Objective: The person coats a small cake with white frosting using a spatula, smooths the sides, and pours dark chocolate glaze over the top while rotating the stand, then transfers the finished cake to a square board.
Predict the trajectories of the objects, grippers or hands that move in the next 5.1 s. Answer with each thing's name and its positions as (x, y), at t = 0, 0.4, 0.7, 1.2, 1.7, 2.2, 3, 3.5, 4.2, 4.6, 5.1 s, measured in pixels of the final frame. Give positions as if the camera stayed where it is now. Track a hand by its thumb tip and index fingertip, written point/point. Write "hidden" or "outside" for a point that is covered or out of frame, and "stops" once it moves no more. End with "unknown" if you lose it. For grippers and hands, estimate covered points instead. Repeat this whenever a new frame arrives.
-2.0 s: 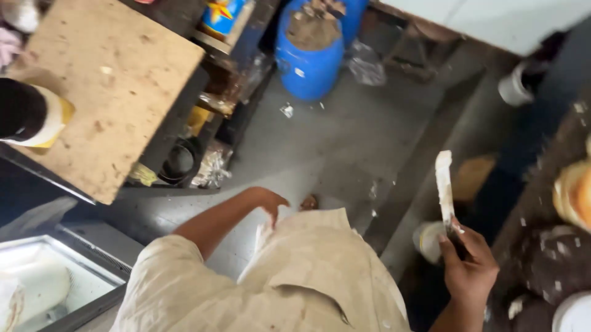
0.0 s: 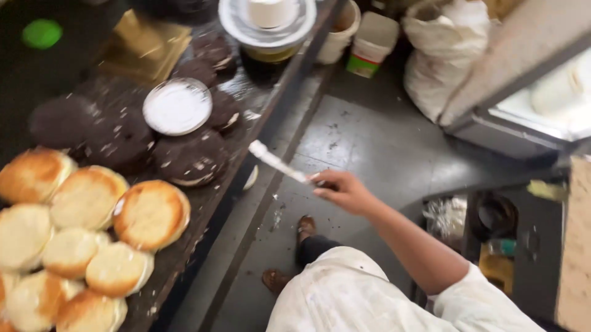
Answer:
metal icing spatula: (288, 170) (445, 121) (480, 85) outside outside (351, 103) (407, 294) outside (412, 315) (385, 323) outside
large square wooden board: (578, 244) (578, 244) (578, 244) (578, 244) (578, 244) (578, 244) (578, 244) outside outside outside outside
right hand: (316, 194)/(309, 182) (450, 151)/(449, 139) (486, 113)/(485, 101) (485, 15)/(482, 10) outside (369, 84)/(363, 91) (391, 261)/(394, 277) (417, 291)/(423, 311) (394, 281)/(398, 299) (371, 286)/(373, 304) outside

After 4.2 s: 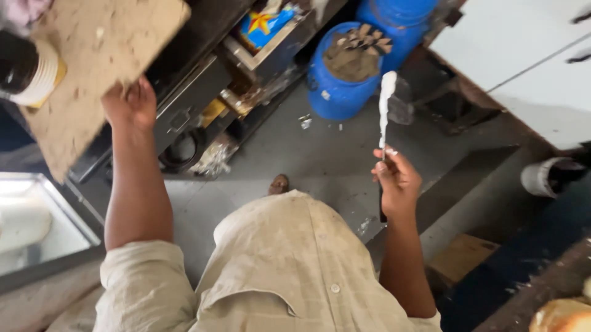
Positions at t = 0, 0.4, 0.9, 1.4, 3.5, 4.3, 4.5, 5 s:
metal icing spatula: (383, 129) (404, 132) (415, 42) outside outside outside outside outside
large square wooden board: (92, 65) (121, 70) (121, 70) (121, 70) hidden hidden hidden hidden
left hand: (115, 81)/(126, 73) (182, 101)/(189, 106) (301, 40)/(301, 38) (375, 2)/(376, 0) unknown
right hand: (381, 165)/(388, 148) (399, 167)/(404, 151) (412, 80)/(417, 65) (453, 23)/(456, 12) outside outside outside outside

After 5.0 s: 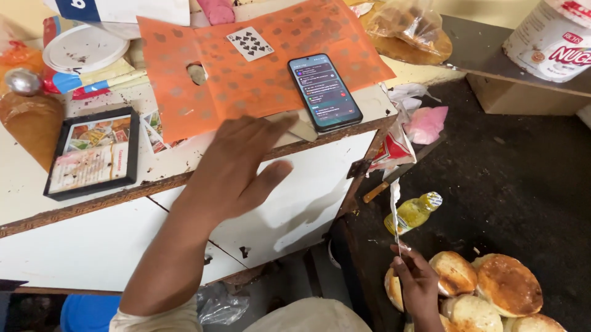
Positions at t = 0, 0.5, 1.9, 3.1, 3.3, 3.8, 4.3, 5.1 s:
metal icing spatula: (395, 221) (396, 217) (401, 244) (391, 237) (385, 236) (380, 235) (402, 260) outside
left hand: (291, 163)/(293, 118) (319, 48)/(322, 21) (289, 148)/(309, 65) (309, 101)/(310, 58) (265, 99)/(300, 73) (239, 88)/(292, 83) (290, 148)/(297, 122) outside
right hand: (398, 261)/(398, 246) (398, 255)/(399, 240) (403, 284)/(404, 269) (397, 277)/(396, 261) (391, 275)/(392, 258) (387, 272)/(387, 254) (400, 306)/(401, 288) outside

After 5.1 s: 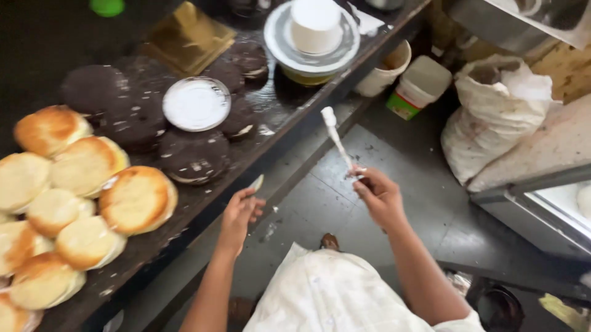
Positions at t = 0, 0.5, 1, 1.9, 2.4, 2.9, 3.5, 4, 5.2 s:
metal icing spatula: (341, 149) (394, 46) outside outside outside (335, 7) outside (337, 15) (341, 13)
round metal cake turntable: (312, 41) (312, 41) (303, 37) (304, 36) (302, 35) (303, 38) (307, 36) (302, 48) (310, 37)
small white frosted cake: (315, 22) (315, 22) (315, 22) (301, 27) (300, 25) (302, 29) (304, 28) (300, 37) (308, 27)
left hand: (255, 200)/(256, 189) (284, 85)/(288, 89) (273, 85)/(280, 89) (288, 83)/(290, 89) (294, 87)/(289, 89) (320, 86)/(323, 91) (259, 55)/(260, 64) (337, 92)/(338, 94) (340, 93)/(345, 92)
right hand: (355, 186)/(353, 173) (414, 64)/(409, 61) outside outside (356, 4)/(349, 1) (357, 10)/(349, 7) (365, 10)/(358, 8) (366, 17)/(356, 12) (369, 16)/(360, 11)

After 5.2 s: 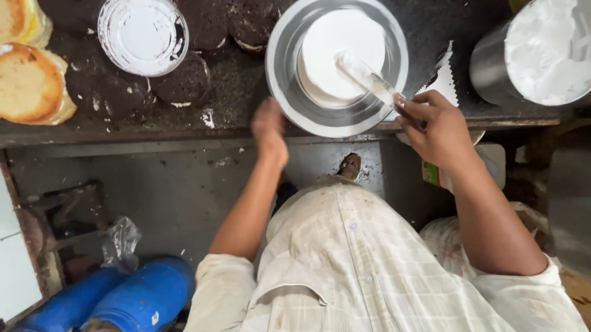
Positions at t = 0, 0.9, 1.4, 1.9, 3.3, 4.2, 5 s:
metal icing spatula: (377, 85) (369, 88) (326, 83) (307, 110) (302, 112) hidden (308, 109)
small white frosted cake: (342, 55) (338, 54) (342, 52) (340, 47) (347, 52) (348, 48) (351, 46)
left hand: (316, 151)/(322, 154) (279, 115)/(286, 119) (321, 135)/(330, 132) (258, 101)/(281, 95) (252, 103)/(294, 92) (267, 104)/(300, 91) (259, 97)/(296, 89)
right hand: (399, 121)/(398, 105) (396, 123)/(393, 104) (369, 85)/(364, 72) (346, 85)/(352, 88) (341, 84)/(345, 84) (337, 80)/(339, 80) (348, 88)/(348, 87)

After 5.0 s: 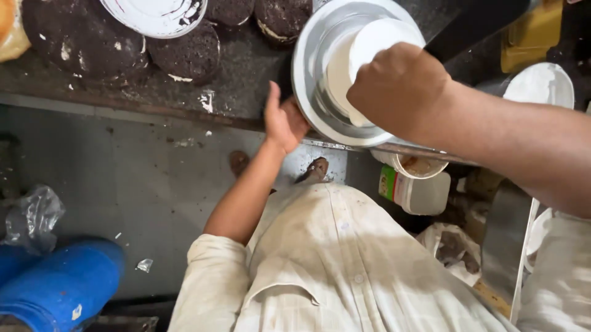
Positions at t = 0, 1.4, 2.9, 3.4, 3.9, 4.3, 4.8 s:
metal icing spatula: (356, 114) (474, 155) (435, 17) (435, 17) (435, 17) hidden hidden
round metal cake turntable: (356, 74) (354, 71) (349, 63) (350, 59) (358, 71) stops
small white frosted cake: (371, 53) (354, 60) (353, 52) (357, 46) (366, 58) (362, 58) (356, 58)
white serrated triangular scraper: hidden (443, 127) (473, 126) (456, 92) (423, 113) (415, 118) (410, 121)
left hand: (271, 83)/(310, 83) (294, 45)/(302, 46) (293, 22)/(301, 26) (289, 59)/(287, 61) (265, 68)/(258, 75) (297, 110)/(298, 112) (331, 145)/(334, 145)
right hand: (394, 100)/(394, 100) (447, 177)/(437, 174) (464, 149)/(478, 130) (445, 115)/(443, 115) (405, 132)/(409, 124) (393, 137)/(401, 128) (390, 142)/(397, 130)

